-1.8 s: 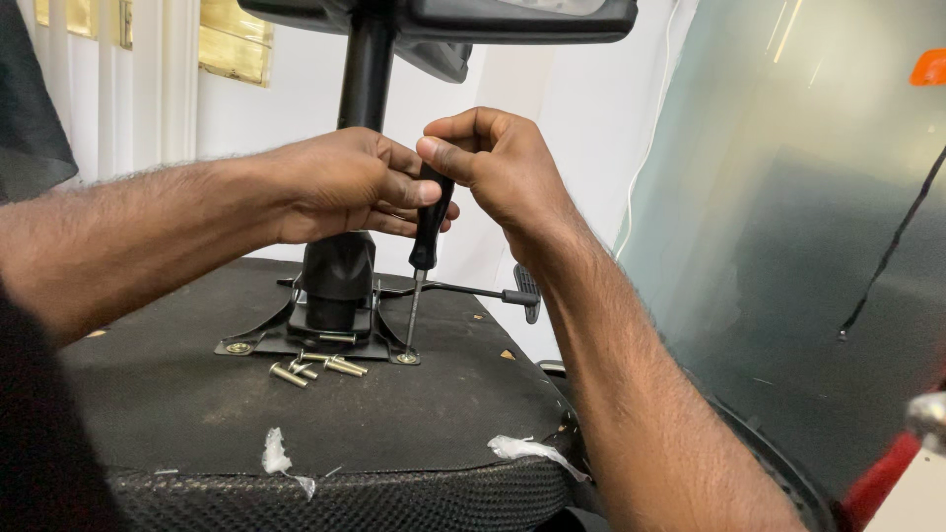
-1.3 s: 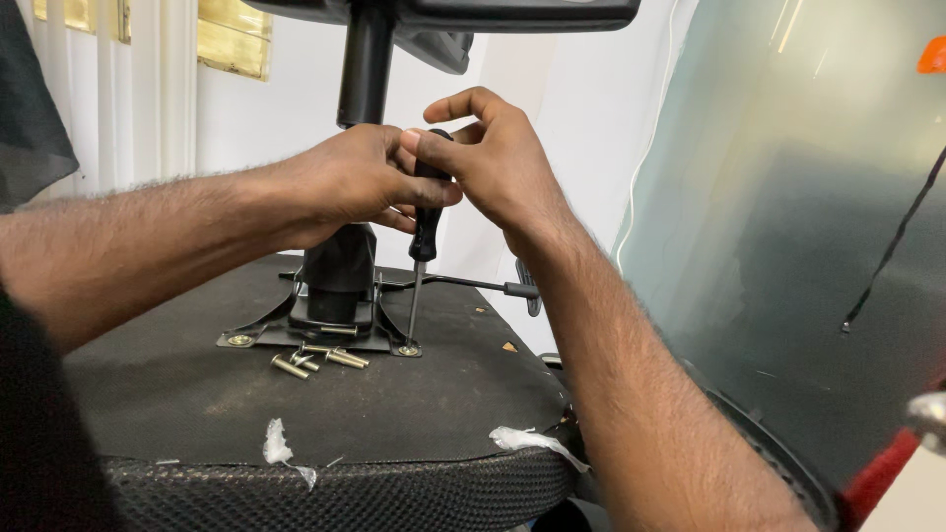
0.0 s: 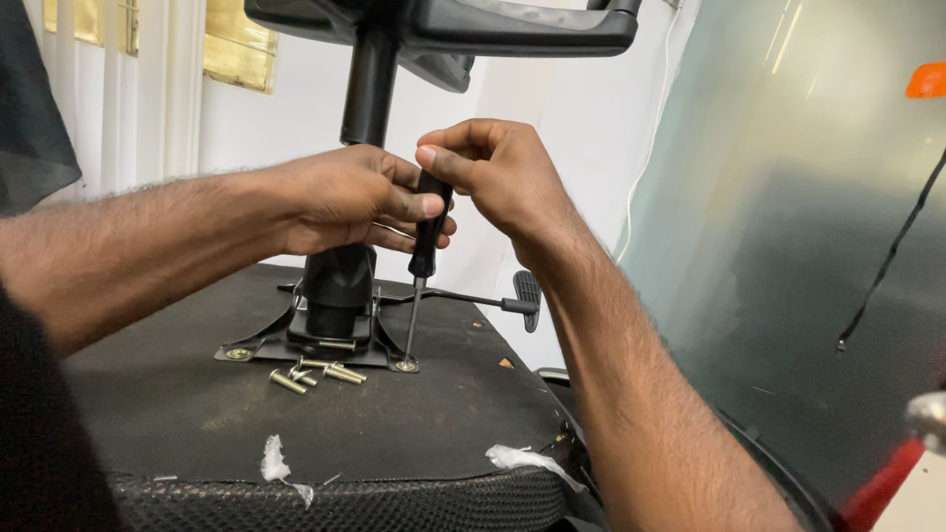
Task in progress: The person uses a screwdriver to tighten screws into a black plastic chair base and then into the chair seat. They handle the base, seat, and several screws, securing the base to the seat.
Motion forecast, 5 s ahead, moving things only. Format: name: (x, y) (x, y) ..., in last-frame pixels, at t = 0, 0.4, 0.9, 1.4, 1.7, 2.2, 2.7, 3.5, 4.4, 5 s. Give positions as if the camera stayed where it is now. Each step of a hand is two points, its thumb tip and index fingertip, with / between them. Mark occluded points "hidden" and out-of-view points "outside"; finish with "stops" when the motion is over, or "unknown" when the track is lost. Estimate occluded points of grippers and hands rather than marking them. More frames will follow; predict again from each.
left hand: (443, 197)/(444, 207) (451, 192)/(445, 202) (432, 192)/(444, 199) (434, 192)/(441, 195) (449, 200)/(433, 193) (458, 211)/(420, 213) (451, 198)/(434, 207) (455, 192)/(430, 192) (433, 180)/(423, 151) (433, 180)/(421, 151)
right hand: (431, 153)/(431, 151) (440, 145)/(430, 141) (424, 153)/(437, 151) (432, 148)/(432, 148) (448, 145)/(431, 137) (418, 146)/(422, 140) (430, 134)/(428, 136) (427, 132)/(439, 134) (449, 135)/(446, 120) (445, 131)/(441, 118)

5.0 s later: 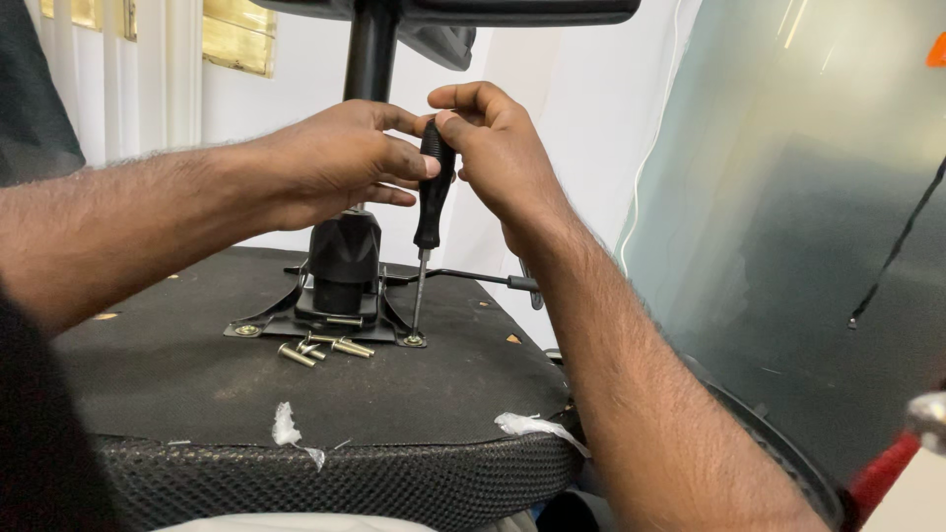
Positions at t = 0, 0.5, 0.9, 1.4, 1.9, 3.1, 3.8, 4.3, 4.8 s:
left hand: (434, 164)/(421, 135) (430, 156)/(419, 133) (441, 159)/(430, 140) (437, 159)/(427, 141) (433, 157)/(418, 128) (437, 151)/(437, 166) (432, 155)/(427, 164) (428, 156)/(422, 161) (432, 151)/(418, 158)
right hand: (445, 113)/(441, 101) (442, 117)/(441, 102) (428, 116)/(447, 103) (425, 107)/(443, 103) (450, 104)/(443, 103) (449, 111)/(436, 104) (442, 111)/(433, 102) stops

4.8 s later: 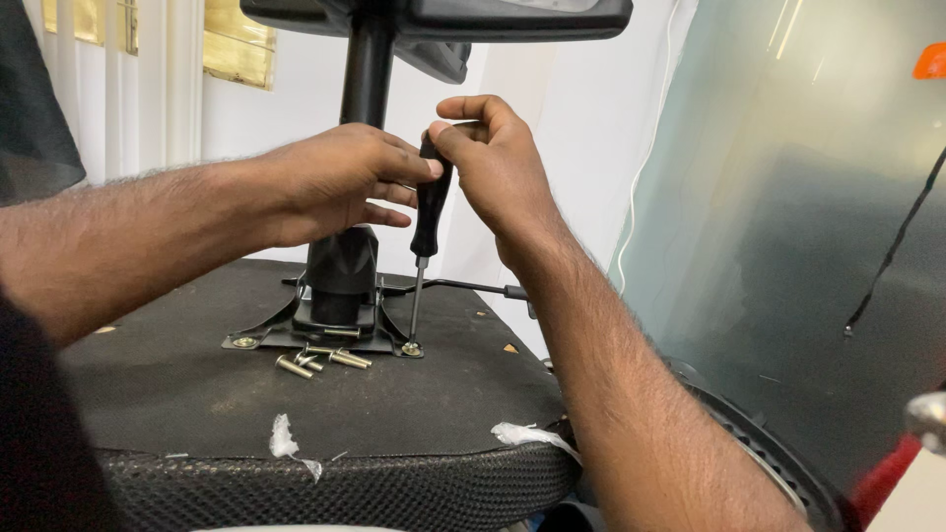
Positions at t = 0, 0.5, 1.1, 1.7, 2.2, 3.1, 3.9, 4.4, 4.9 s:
right hand: (441, 127)/(447, 112) (436, 131)/(443, 120) (441, 133)/(437, 124) (448, 128)/(435, 117) (442, 123)/(437, 117) (431, 117)/(433, 121) (425, 127)/(432, 119) (432, 119)/(437, 116) (424, 118)/(430, 120)

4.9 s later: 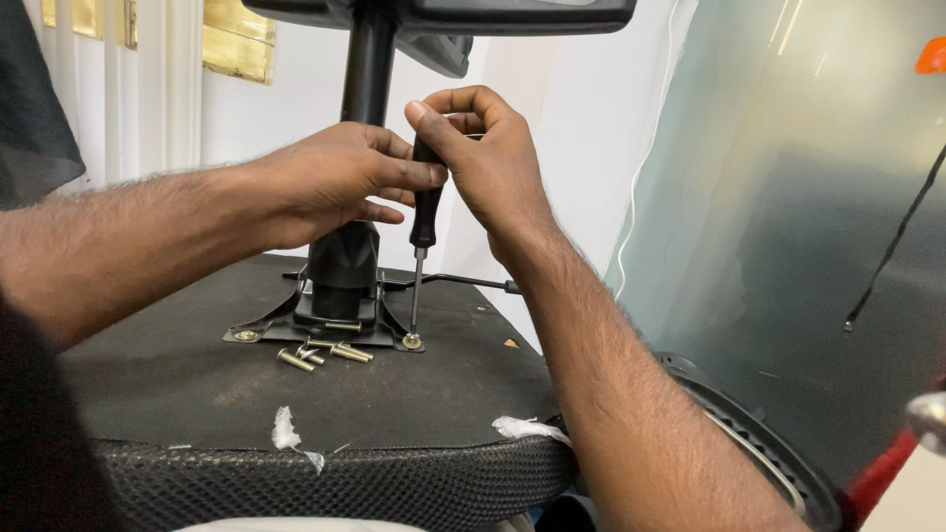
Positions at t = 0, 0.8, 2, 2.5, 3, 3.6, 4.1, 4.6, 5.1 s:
left hand: (437, 169)/(424, 178) (439, 161)/(423, 167) (437, 166)/(430, 172) (445, 167)/(428, 172) (433, 175)/(427, 175) (433, 169)/(428, 177) (428, 164)/(423, 169) (430, 157)/(439, 179) (434, 155)/(427, 159)
right hand: (422, 112)/(428, 114) (435, 113)/(434, 108) (435, 114)/(431, 109) (424, 110)/(430, 110) (422, 108)/(428, 111) (427, 107)/(429, 112) (442, 110)/(432, 112) (451, 110)/(436, 105) (436, 115)/(433, 107)

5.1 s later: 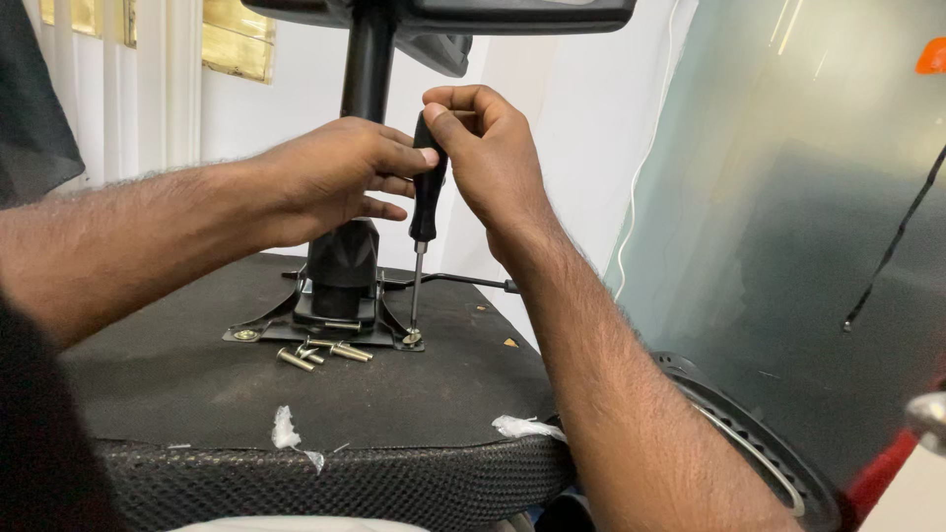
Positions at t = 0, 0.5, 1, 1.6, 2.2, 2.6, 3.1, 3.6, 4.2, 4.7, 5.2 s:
black-handled screwdriver: (424, 220) (424, 221) (424, 221) (416, 221) (411, 225) (412, 232) (429, 208) (473, 218) (466, 215) (379, 173) (332, 149)
brass screw with washer: (412, 335) (410, 337) (409, 335) (405, 337) (401, 340) (403, 338) (403, 338) (404, 346) (379, 337) (326, 375) (326, 375)
left hand: (432, 152)/(426, 157) (433, 153)/(430, 163) (437, 156)/(425, 166) (428, 157)/(425, 169) (430, 167)/(426, 177) (416, 183)/(415, 181) (434, 231)/(419, 219) (403, 343)/(402, 335) (381, 340)/(383, 330) (316, 319)/(298, 313) (263, 227)/(265, 257)
right hand: (435, 112)/(431, 105) (432, 109)/(432, 105) (433, 111)/(431, 108) (427, 114)/(422, 103) (425, 127)/(426, 107) (415, 135)/(421, 120) (458, 109)/(470, 91) (501, 125)/(510, 108) (496, 121)/(506, 101) (403, 56)/(408, 44) (401, 58)/(405, 43)

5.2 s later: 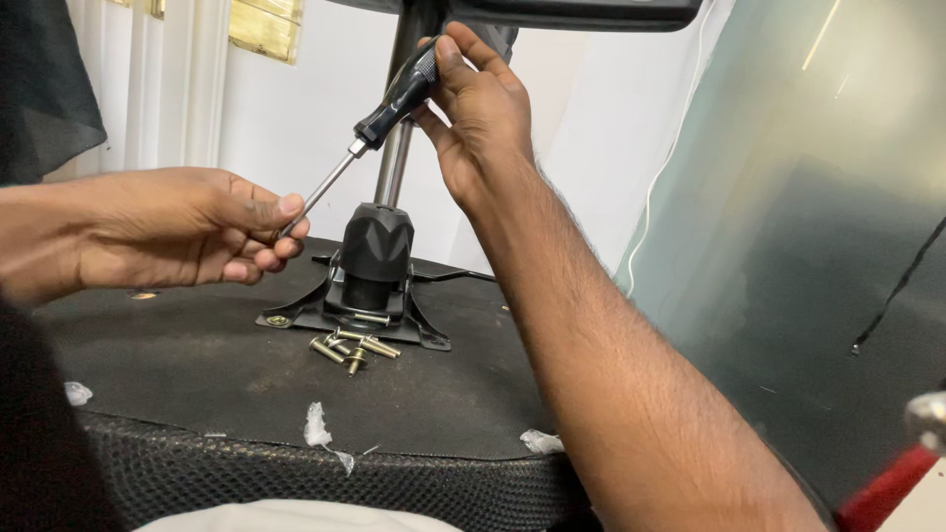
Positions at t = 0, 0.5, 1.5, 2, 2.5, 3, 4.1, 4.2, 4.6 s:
black-handled screwdriver: (368, 136) (361, 153) (359, 146) (370, 154) (370, 153) (373, 156) (361, 167) (358, 174) (327, 191)
left hand: (295, 208)/(295, 238) (273, 240)/(273, 255) (260, 221)/(274, 243) (255, 217)/(268, 248) (261, 218)/(260, 237) (251, 215)/(257, 241) (249, 212)/(253, 236) (245, 216)/(249, 240) (268, 225)/(264, 243)
right hand: (445, 49)/(447, 34) (433, 75)/(432, 71) (411, 87)/(432, 77) (415, 94)/(447, 95) (415, 95)/(442, 96) (420, 101)/(448, 100) (407, 106)/(427, 88) (396, 108)/(417, 86) (341, 113)/(363, 76)

